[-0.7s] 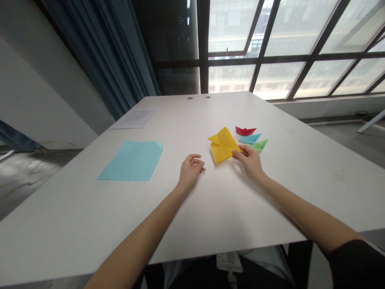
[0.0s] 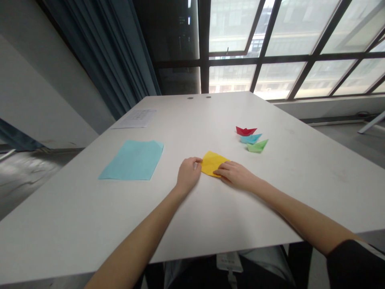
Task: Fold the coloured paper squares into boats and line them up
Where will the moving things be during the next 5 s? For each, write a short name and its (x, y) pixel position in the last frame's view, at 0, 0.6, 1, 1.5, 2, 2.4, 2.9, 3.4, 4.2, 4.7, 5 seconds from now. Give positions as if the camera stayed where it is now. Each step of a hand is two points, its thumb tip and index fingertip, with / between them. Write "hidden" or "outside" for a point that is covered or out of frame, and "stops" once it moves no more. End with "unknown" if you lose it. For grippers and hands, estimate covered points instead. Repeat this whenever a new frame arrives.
left hand: (199, 164)/(203, 162) (201, 165)/(200, 162) (200, 165)/(201, 160) (198, 166)/(203, 165) (206, 167)/(207, 166) (212, 171)/(216, 170) (204, 168)/(204, 166) (201, 166)/(201, 163) (202, 172)/(208, 171) (202, 172)/(208, 172) (205, 169)/(208, 165)
right hand: (219, 178)/(214, 176) (225, 165)/(227, 167) (226, 165)/(224, 158) (230, 165)/(224, 165) (223, 168)/(219, 167) (220, 170)/(215, 166) (220, 175)/(217, 166) (220, 175)/(216, 166) (220, 175)/(216, 165) (221, 178)/(216, 178) (219, 182)/(216, 179)

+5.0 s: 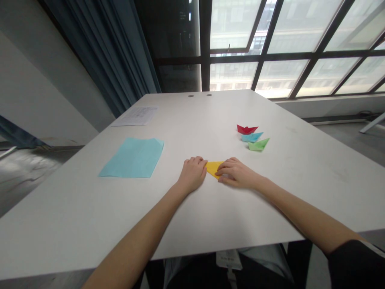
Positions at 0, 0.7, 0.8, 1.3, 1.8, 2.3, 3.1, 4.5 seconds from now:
left hand: (206, 167)/(209, 163) (205, 167)/(207, 164) (206, 167)/(207, 164) (209, 169)/(211, 165) (212, 164)/(209, 156) (215, 161)/(211, 157) (211, 165)/(209, 156) (206, 165)/(213, 161)
right hand: (220, 180)/(216, 177) (220, 183)/(216, 182) (220, 184)/(216, 182) (220, 183)/(216, 182) (218, 168)/(215, 167) (217, 168)/(215, 160) (221, 168)/(215, 163) (224, 164)/(218, 161)

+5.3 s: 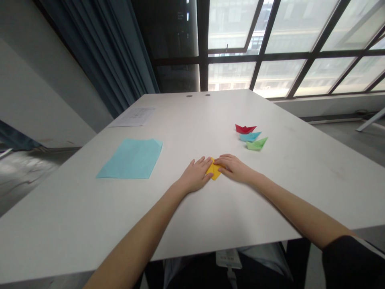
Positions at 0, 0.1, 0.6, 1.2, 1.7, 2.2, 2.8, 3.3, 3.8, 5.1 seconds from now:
left hand: (212, 173)/(216, 162) (213, 174)/(215, 162) (212, 173)/(213, 161) (211, 181)/(208, 168) (206, 168)/(208, 168) (206, 167)/(210, 166) (208, 169)/(213, 168) (204, 169)/(214, 168) (198, 171)/(210, 162) (205, 167)/(207, 163)
right hand: (220, 169)/(212, 165) (219, 169)/(213, 165) (220, 170)/(218, 170) (220, 174)/(217, 170) (220, 170)/(215, 164) (220, 165)/(215, 161) (222, 165)/(214, 164) (223, 167)/(215, 167) (223, 167)/(216, 168) (224, 165)/(221, 161)

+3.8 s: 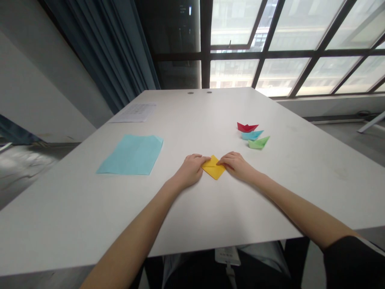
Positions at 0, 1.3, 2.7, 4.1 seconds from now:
left hand: (200, 168)/(211, 159) (206, 165)/(208, 161) (217, 169)/(217, 168) (216, 166)/(215, 164)
right hand: (225, 164)/(217, 165) (226, 162)/(223, 159) (222, 166)/(216, 163) (222, 164)/(222, 161)

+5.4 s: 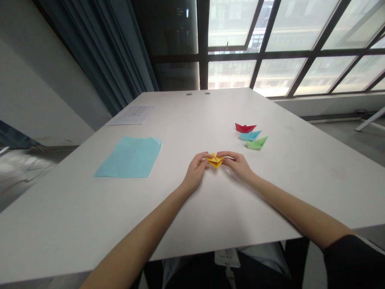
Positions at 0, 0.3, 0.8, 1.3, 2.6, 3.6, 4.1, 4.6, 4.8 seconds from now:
yellow origami paper: (215, 161) (213, 160) (213, 161) (217, 169) (213, 160) (221, 166) (221, 168) stops
left hand: (209, 160)/(212, 157) (214, 162)/(212, 157) (213, 165)/(209, 155) (215, 164)/(216, 166) (212, 161)/(209, 156) (219, 169)/(217, 166) (219, 171)/(217, 167) (219, 171)/(216, 169) (219, 168)/(216, 169)
right hand: (222, 160)/(218, 156) (219, 161)/(217, 157) (218, 163)/(222, 158) (219, 159)/(217, 159) (218, 160)/(217, 161) (217, 160)/(217, 158) (220, 157)/(220, 159) (224, 152)/(221, 158) (222, 154)/(219, 160)

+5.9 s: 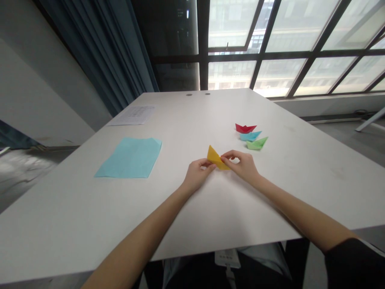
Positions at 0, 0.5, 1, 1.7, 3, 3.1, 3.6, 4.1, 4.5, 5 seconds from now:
yellow origami paper: (217, 159) (219, 170) (219, 171) (219, 172) (264, 155) (264, 155) (268, 155) stops
light blue paper square: (132, 158) (132, 158) (132, 158) (132, 158) (132, 158) (132, 158) (132, 158) (132, 158) (139, 155) (193, 158)
left hand: (216, 165)/(215, 163) (216, 170)/(217, 165) (219, 177)/(218, 165) (219, 176)/(215, 166) unknown
right hand: (224, 158)/(222, 159) (223, 171)/(222, 169) (224, 173)/(219, 164) (223, 173)/(218, 166) (268, 156)/(261, 154) (268, 155)/(261, 153) (248, 144)/(244, 141) (223, 170)/(219, 157) (223, 170)/(218, 157) (223, 165)/(217, 160)

